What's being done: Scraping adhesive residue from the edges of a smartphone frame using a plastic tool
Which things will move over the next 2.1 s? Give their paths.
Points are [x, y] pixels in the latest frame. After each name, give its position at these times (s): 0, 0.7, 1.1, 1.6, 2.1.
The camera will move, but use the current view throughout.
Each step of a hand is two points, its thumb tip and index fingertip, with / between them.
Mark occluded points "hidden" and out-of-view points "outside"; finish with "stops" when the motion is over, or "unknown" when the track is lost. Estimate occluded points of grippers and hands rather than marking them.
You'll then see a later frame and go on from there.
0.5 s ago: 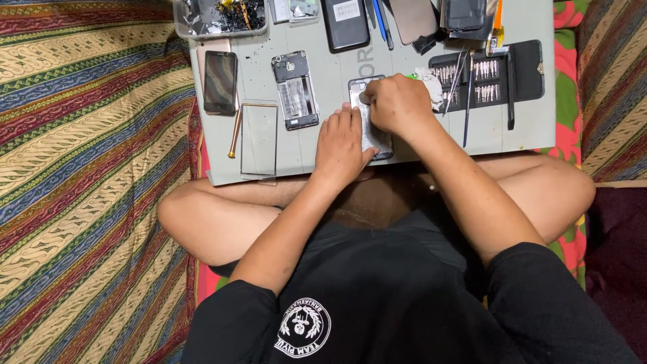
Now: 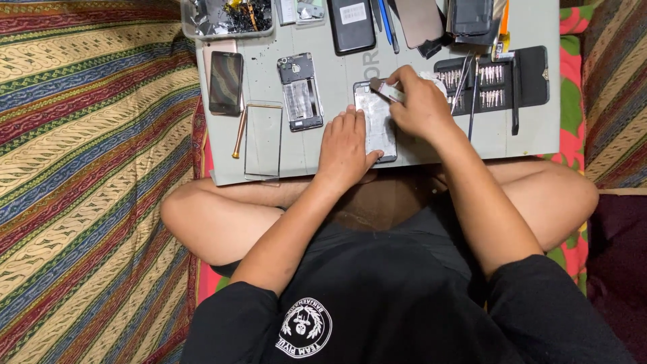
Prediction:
flat scraper tool with green and white label: [390, 92] [395, 93] [401, 81] stops
right hand: [400, 108]/[391, 86] [391, 101]/[385, 90] [388, 81]/[384, 85] [387, 79]/[382, 95] [382, 81]/[380, 99]

